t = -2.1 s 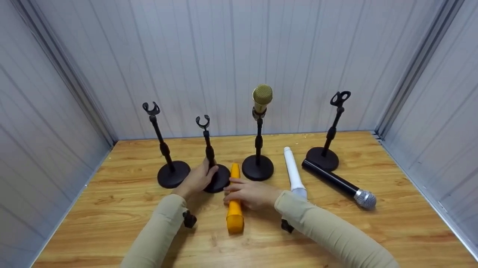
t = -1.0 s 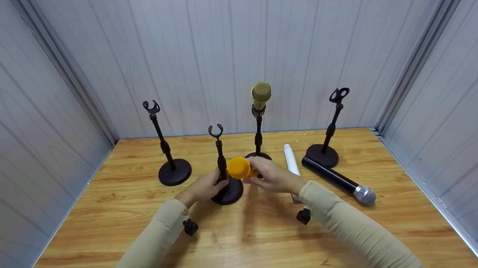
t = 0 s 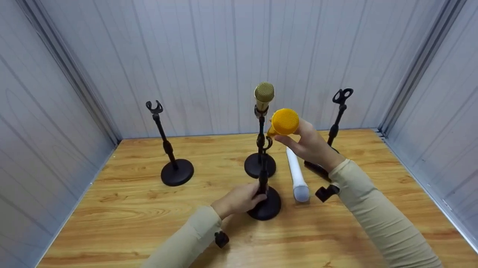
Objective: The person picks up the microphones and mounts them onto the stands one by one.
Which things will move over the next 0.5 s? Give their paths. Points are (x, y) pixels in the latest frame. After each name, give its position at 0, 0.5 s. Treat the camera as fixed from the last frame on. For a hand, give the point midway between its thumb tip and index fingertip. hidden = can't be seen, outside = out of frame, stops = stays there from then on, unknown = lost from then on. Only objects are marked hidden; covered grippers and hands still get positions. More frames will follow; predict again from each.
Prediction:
left hand: (264, 193) (270, 185)

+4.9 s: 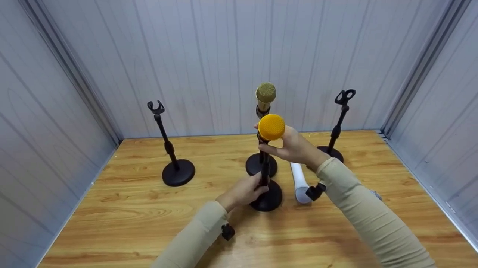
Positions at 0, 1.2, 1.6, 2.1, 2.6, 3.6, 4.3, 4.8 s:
left hand: (266, 184) (259, 171) (267, 161) stops
right hand: (256, 138) (274, 156) (267, 184) (266, 198) stops

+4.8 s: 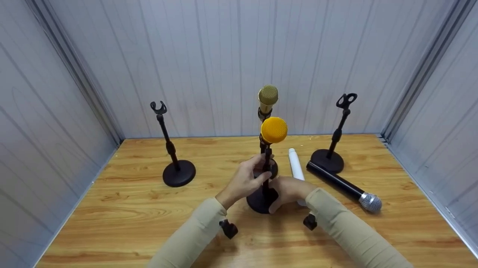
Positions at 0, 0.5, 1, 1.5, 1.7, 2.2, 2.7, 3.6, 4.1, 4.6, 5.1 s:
orange microphone: (273, 132) (273, 132) (273, 132) (276, 125) (275, 121) (273, 114) stops
left hand: (270, 164) (271, 160) (270, 156) (271, 150) (272, 147) stops
right hand: (266, 201) (264, 200) (264, 200) (265, 199) (264, 199) (263, 196) (263, 194) (259, 168) stops

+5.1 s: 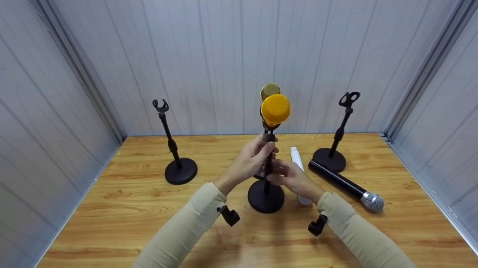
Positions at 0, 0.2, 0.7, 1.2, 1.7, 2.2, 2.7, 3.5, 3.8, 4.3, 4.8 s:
left hand: (273, 141) (273, 143) (271, 146) (271, 146) (271, 147) (262, 155) (257, 190) (258, 198) stops
right hand: (263, 169) (263, 169) (263, 170) (262, 170) (261, 171) (262, 179) (268, 197) stops

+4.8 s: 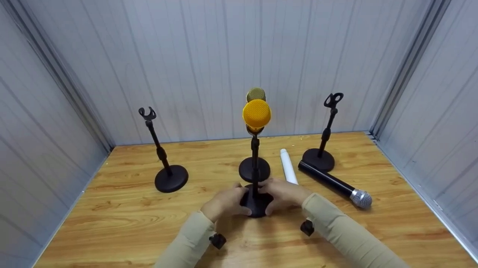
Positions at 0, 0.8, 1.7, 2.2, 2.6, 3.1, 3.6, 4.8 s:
orange microphone: (256, 117) (213, 106) (199, 96) stops
black microphone stand: (255, 173) (225, 161) (213, 150) stops
left hand: (249, 201) (221, 186) (209, 177) (208, 177) (208, 178) (210, 178) (215, 173) (165, 168)
right hand: (259, 202) (231, 189) (220, 178) (223, 177) (222, 177) (225, 178) (237, 174) (316, 175)

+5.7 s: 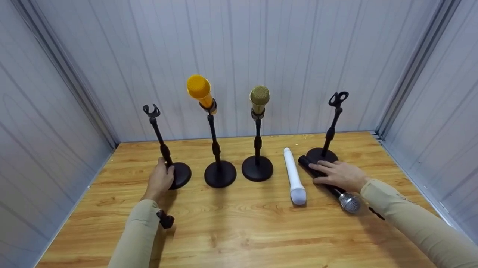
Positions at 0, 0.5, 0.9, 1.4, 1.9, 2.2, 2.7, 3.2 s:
black microphone stand: (165, 150) (165, 151) (165, 151) (167, 156) (179, 172) (194, 180) (225, 185) (256, 189)
black microphone with silver head: (330, 184) (329, 185) (321, 187) (317, 185) (305, 175) (306, 172) (305, 164) (298, 149)
left hand: (169, 160) (169, 158) (166, 153) (170, 159) (184, 177) (200, 185) (228, 193) (259, 194)
right hand: (322, 179) (320, 180) (315, 182) (311, 177) (302, 171) (301, 170) (296, 162) (286, 149)

